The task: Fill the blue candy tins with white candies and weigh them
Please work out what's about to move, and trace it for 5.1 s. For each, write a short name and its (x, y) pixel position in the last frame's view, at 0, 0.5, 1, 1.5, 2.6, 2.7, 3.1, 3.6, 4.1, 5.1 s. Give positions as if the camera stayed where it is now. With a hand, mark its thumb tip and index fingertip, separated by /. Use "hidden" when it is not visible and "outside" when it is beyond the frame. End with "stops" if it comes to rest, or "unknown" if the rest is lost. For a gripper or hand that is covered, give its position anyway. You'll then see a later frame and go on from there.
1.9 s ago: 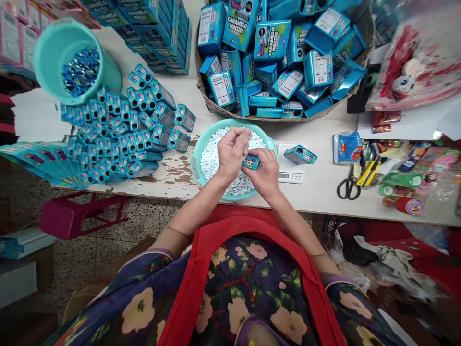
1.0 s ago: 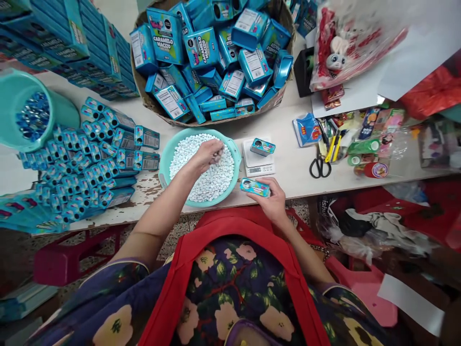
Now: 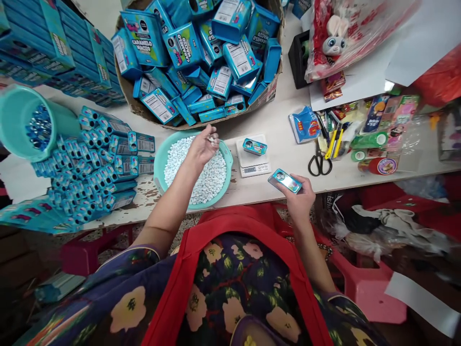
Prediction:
blue candy tin: (254, 147) (254, 147) (254, 147) (254, 147) (253, 144) (235, 135) (127, 185) (140, 181) stops
blue candy tin: (285, 183) (283, 184) (283, 182) (280, 180) (280, 179) (276, 173) (256, 148) (256, 148) (256, 148) (216, 162)
left hand: (217, 125)/(217, 132) (237, 141)/(234, 149) (248, 146)/(245, 146) (246, 143)/(250, 145) (245, 146)/(243, 147) (226, 143)/(222, 144) (128, 185)/(126, 191) (150, 174)/(149, 173) (188, 168)/(186, 166) (174, 134)/(193, 138)
right hand: (278, 182)/(290, 175) (276, 185)/(287, 178) (276, 183)/(287, 176) (274, 180)/(285, 174) (272, 179)/(284, 171) (267, 173)/(279, 165) (249, 153)/(260, 141) (281, 166)/(288, 162) (275, 167)/(280, 165) (211, 168)/(214, 158)

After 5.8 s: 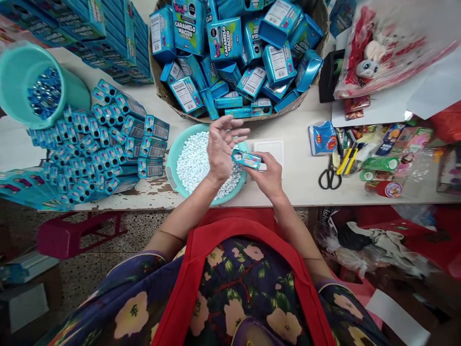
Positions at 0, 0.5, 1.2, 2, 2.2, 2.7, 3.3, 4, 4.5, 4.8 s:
blue candy tin: (246, 160) (274, 153) (274, 153) (272, 153) (269, 152) (271, 152) (272, 151) (268, 156) (203, 150) (148, 125)
left hand: (210, 123)/(232, 118) (215, 157)/(214, 152) (199, 147)/(200, 146) (270, 147)/(274, 148) (266, 142)/(272, 141) (221, 150)/(221, 150) (246, 147)/(247, 147) (257, 151)/(258, 149) (193, 155)/(198, 139) (165, 134)/(157, 124)
right hand: (246, 164)/(252, 154) (276, 160)/(289, 148) (298, 180)/(300, 179) (294, 183)/(297, 181) (285, 183)/(290, 179) (290, 179)/(291, 179) (276, 154)/(276, 154) (264, 161)/(272, 151) (201, 159)/(208, 132) (229, 102)/(233, 89)

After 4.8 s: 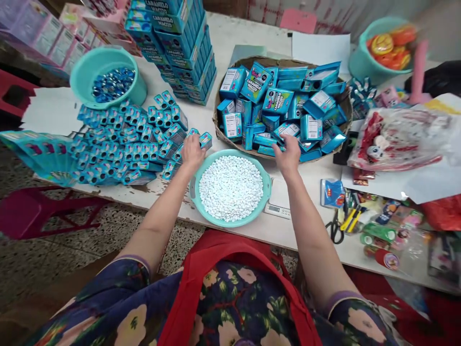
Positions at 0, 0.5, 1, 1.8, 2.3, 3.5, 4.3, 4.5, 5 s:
blue candy tin: (282, 144) (269, 139) (278, 181) (296, 229) (247, 197) (247, 194) (253, 194) (253, 192) (253, 190)
left hand: (203, 149)/(200, 139) (219, 176)/(216, 167) (238, 176)/(233, 170) (226, 161)/(231, 167) (234, 155)/(237, 165) (245, 158)/(241, 167) (251, 163)/(248, 176) (245, 158)/(248, 176) (243, 156)/(250, 164)
right hand: (269, 144)/(275, 135) (268, 146)/(270, 137) (282, 180)/(282, 180) (291, 227)/(299, 231) (240, 200)/(247, 190) (239, 197)/(246, 186) (245, 198)/(251, 188) (245, 196)/(252, 185) (246, 191)/(251, 180)

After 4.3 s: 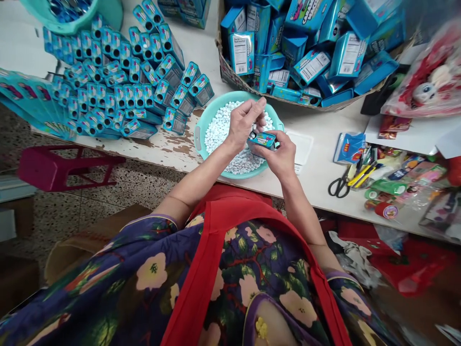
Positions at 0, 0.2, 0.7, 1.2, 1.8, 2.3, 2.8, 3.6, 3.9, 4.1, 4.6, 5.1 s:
blue candy tin: (264, 142) (264, 139) (264, 137) (275, 141) (261, 141) (262, 138) (264, 136) (262, 141) (270, 141) (308, 148) stops
left hand: (266, 97)/(260, 118) (260, 87)/(261, 116) (257, 86)/(264, 102) (256, 129)/(251, 130) (245, 93)/(247, 109) (256, 90)/(254, 106) (259, 85)/(254, 106) (250, 86)/(252, 114) (250, 91)/(250, 115) (257, 113)/(256, 113) unknown
right hand: (254, 146)/(261, 135) (255, 144)/(263, 131) (256, 138)/(262, 126) (268, 147)/(277, 134) (254, 144)/(260, 134) (255, 141)/(262, 130) (255, 142)/(262, 130) (255, 143)/(263, 132) (265, 148)/(275, 134) (302, 150)/(313, 145) (329, 155)/(342, 151) (289, 145)/(303, 125)

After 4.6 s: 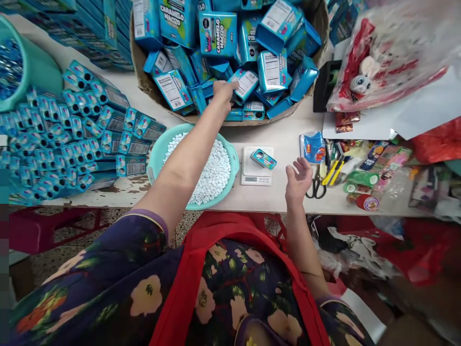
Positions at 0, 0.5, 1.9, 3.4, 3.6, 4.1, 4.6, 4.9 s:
blue candy tin: hidden (232, 169) (197, 177) (216, 173) (217, 172) (206, 178) stops
right hand: (287, 166)/(300, 158) (225, 180)/(235, 154) (191, 181)/(195, 168) (209, 180)/(213, 164) (211, 177)/(215, 164) (200, 182)/(203, 171) (196, 181)/(198, 170) (198, 181)/(199, 169)

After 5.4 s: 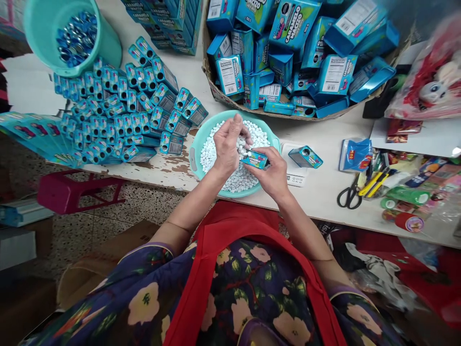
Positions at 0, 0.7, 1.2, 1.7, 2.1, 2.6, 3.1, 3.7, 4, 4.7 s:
blue candy tin: (305, 158) (305, 158) (305, 158) (305, 158) (305, 158) (305, 158) (305, 158) (315, 158) (239, 108) (176, 155)
blue candy tin: (254, 161) (252, 154) (259, 153) (263, 156) (270, 158) (257, 161) (259, 162) (312, 189) (302, 159) (303, 158)
left hand: (235, 111)/(249, 129) (228, 108)/(243, 127) (237, 134)/(241, 133) (255, 148)/(258, 133) (244, 149)/(243, 150) (232, 112)/(237, 142) (240, 112)/(247, 139) (306, 157)/(315, 152) (244, 121)/(231, 102) (186, 152)/(182, 155)
right hand: (246, 163)/(251, 151) (243, 159)/(250, 146) (248, 160)/(257, 145) (254, 163)/(263, 147) (264, 166)/(274, 150) (247, 164)/(254, 151) (251, 165)/(258, 152) (308, 190)/(319, 182) (300, 162)/(312, 156) (326, 173)/(330, 172)

